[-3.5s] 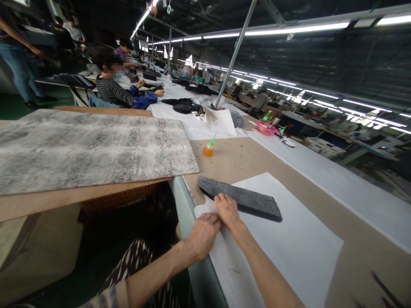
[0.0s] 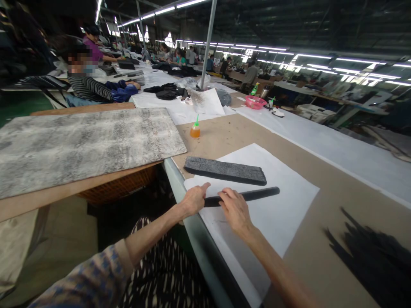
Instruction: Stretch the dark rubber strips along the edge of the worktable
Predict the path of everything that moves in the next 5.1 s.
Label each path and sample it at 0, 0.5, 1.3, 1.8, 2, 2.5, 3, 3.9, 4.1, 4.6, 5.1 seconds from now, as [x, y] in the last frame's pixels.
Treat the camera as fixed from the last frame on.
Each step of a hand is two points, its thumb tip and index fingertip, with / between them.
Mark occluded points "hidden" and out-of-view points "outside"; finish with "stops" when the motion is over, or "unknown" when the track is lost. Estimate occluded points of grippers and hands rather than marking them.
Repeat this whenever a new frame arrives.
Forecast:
dark rubber strip: [243, 196] [238, 198] [238, 197] [238, 197] [238, 202] [234, 211] [230, 209] [208, 215] [195, 218] [191, 219] [198, 217]
left hand: [201, 200]/[211, 186] [200, 195]/[203, 198] [196, 202]/[199, 202] [187, 205]/[197, 197] [182, 206]/[195, 197] [188, 198]/[187, 208] [185, 201]/[184, 208] [175, 210]/[172, 217] [174, 213]/[170, 220] [186, 205]/[186, 214] [194, 213]/[194, 217]
right hand: [223, 201]/[218, 197] [215, 196]/[212, 199] [216, 198]/[211, 196] [216, 199]/[206, 195] [219, 203]/[208, 198] [205, 208]/[196, 202] [211, 207]/[204, 204] [219, 214]/[210, 211] [207, 213]/[200, 212] [203, 214]/[198, 214] [225, 212]/[218, 211]

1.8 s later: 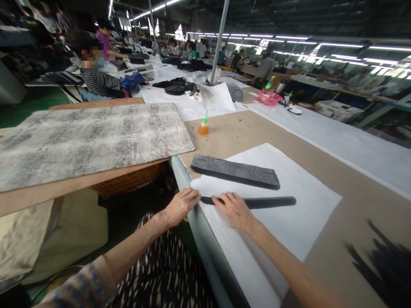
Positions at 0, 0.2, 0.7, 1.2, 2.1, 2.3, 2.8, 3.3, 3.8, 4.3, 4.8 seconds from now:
dark rubber strip: [249, 203] [248, 208] [244, 217] [240, 215] [214, 218] [201, 219] [197, 221] [204, 219] [186, 220] [181, 220] [178, 222]
left hand: [193, 207]/[204, 199] [188, 207]/[202, 199] [194, 199]/[193, 209] [191, 201]/[190, 209] [180, 209]/[177, 215] [179, 212]/[175, 218] [192, 206]/[192, 215] [200, 215]/[200, 219] [182, 217]/[181, 221] [177, 217]/[175, 222] [173, 217]/[172, 224]
right hand: [224, 202]/[213, 197] [227, 207]/[215, 201] [212, 211]/[203, 204] [219, 211]/[211, 207] [227, 219]/[218, 215] [214, 217]/[206, 215] [210, 217]/[205, 217] [233, 217]/[226, 215] [217, 218]/[210, 215] [216, 218]/[210, 217] [242, 214]/[230, 209]

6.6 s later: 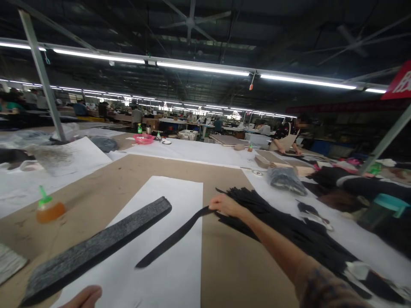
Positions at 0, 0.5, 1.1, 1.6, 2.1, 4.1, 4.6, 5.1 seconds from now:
dark rubber strip: hidden hidden hidden hidden hidden hidden [195, 195] [139, 269]

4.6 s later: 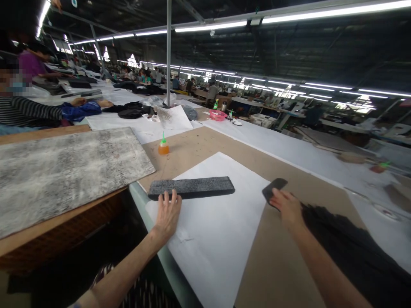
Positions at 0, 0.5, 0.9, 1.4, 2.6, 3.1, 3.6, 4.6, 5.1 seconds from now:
dark rubber strip: [272, 188] [211, 216] [208, 216] [215, 226] [215, 223] [215, 224] [215, 226] [196, 221] [181, 232]
left hand: [172, 206]/[180, 197] [179, 201]/[184, 214] [177, 224]/[174, 215] [164, 227]/[173, 208] [167, 224]/[168, 226] [163, 230]/[168, 230] [152, 234]/[165, 225] [150, 233]/[150, 242] [137, 245]/[137, 251]
right hand: [273, 189]/[277, 193] [195, 226]/[193, 228] [188, 232]/[188, 227] [191, 223]/[188, 223] [183, 221]/[178, 222] [182, 225]/[176, 223] [185, 226]/[176, 222] [180, 227]/[173, 227] [192, 226]/[183, 226]

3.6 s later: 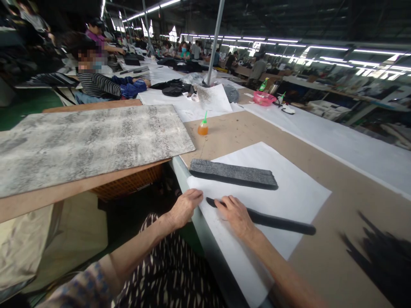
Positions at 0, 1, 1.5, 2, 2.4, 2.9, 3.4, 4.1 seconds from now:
dark rubber strip: [258, 217] [238, 206] [219, 211] [201, 215] [203, 216] [202, 216] [184, 221] [180, 222]
left hand: [195, 205]/[206, 200] [191, 203]/[191, 210] [179, 208]/[178, 213] unknown
right hand: [225, 207]/[216, 201] [220, 207]/[213, 204] [232, 210]/[223, 207] [211, 213]/[204, 211] [212, 213]/[206, 212] [237, 212]/[228, 210] [218, 214]/[211, 213] [219, 217]/[212, 216]

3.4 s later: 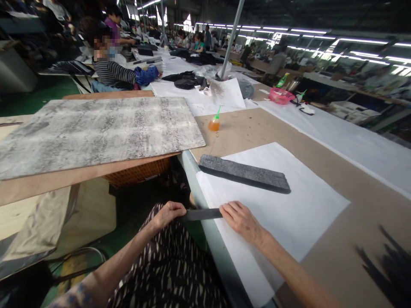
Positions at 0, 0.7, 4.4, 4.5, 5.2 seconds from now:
dark rubber strip: [192, 215] [188, 216] outside hidden hidden
right hand: [227, 213]/[220, 211] [228, 215]/[221, 213] outside [377, 256]/[360, 243] [224, 178]/[221, 179]

